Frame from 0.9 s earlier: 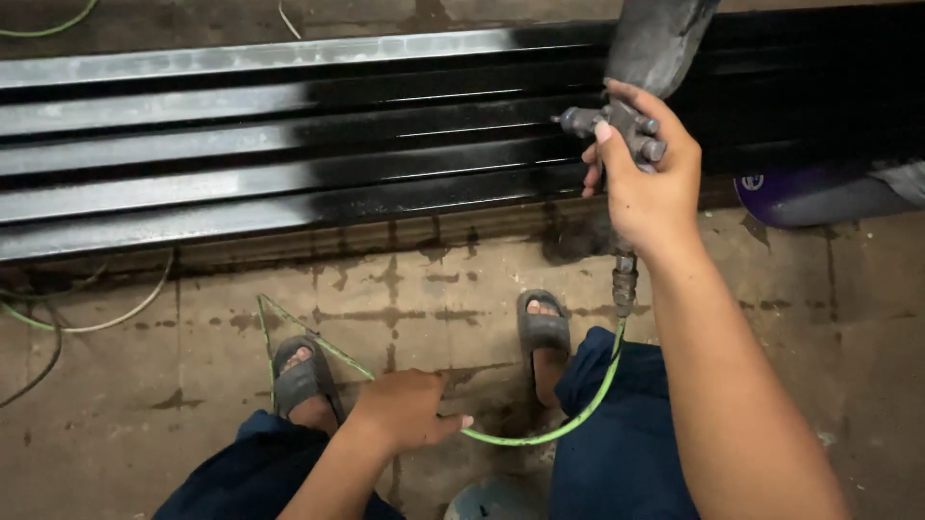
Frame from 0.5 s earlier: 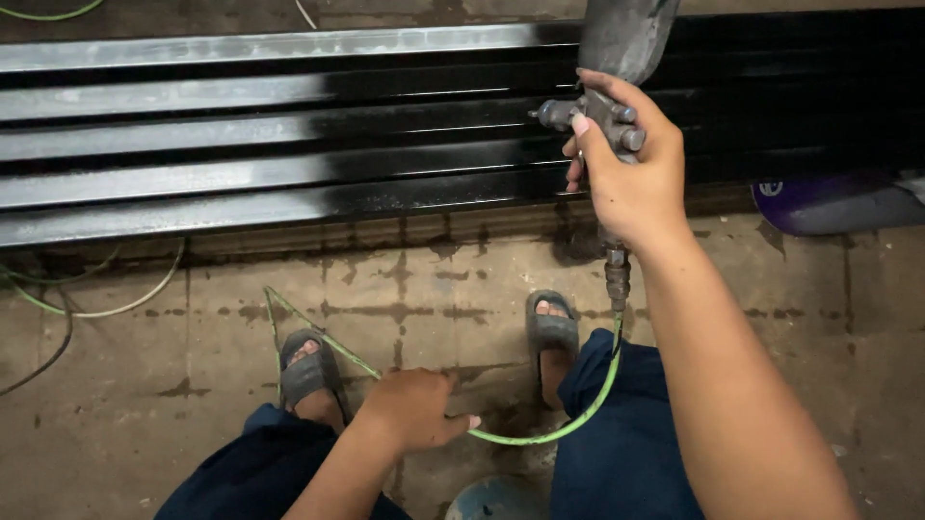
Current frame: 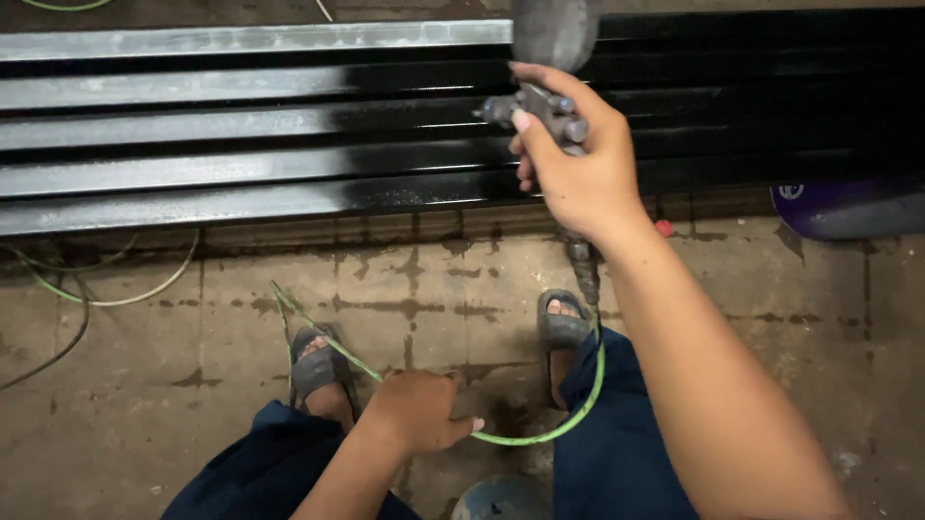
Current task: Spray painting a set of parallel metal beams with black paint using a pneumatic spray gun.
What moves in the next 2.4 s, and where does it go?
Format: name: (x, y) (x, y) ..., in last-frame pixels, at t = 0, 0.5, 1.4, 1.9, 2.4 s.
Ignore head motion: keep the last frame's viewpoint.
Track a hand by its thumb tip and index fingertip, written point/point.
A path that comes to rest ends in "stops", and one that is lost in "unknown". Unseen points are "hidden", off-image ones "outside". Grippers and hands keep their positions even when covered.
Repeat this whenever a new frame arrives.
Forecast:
gray pneumatic spray gun: (546, 111) (476, 106) (465, 106) (508, 105) (485, 116)
green air hose: (490, 438) (473, 441) stops
left hand: (481, 426)/(449, 409) (464, 433)/(428, 422) (463, 436)/(434, 414) (469, 432)/(435, 419) (470, 430)/(428, 428)
right hand: (521, 117)/(512, 70) (455, 113)/(438, 66) (443, 110)/(430, 70) (490, 111)/(478, 66) (466, 121)/(450, 78)

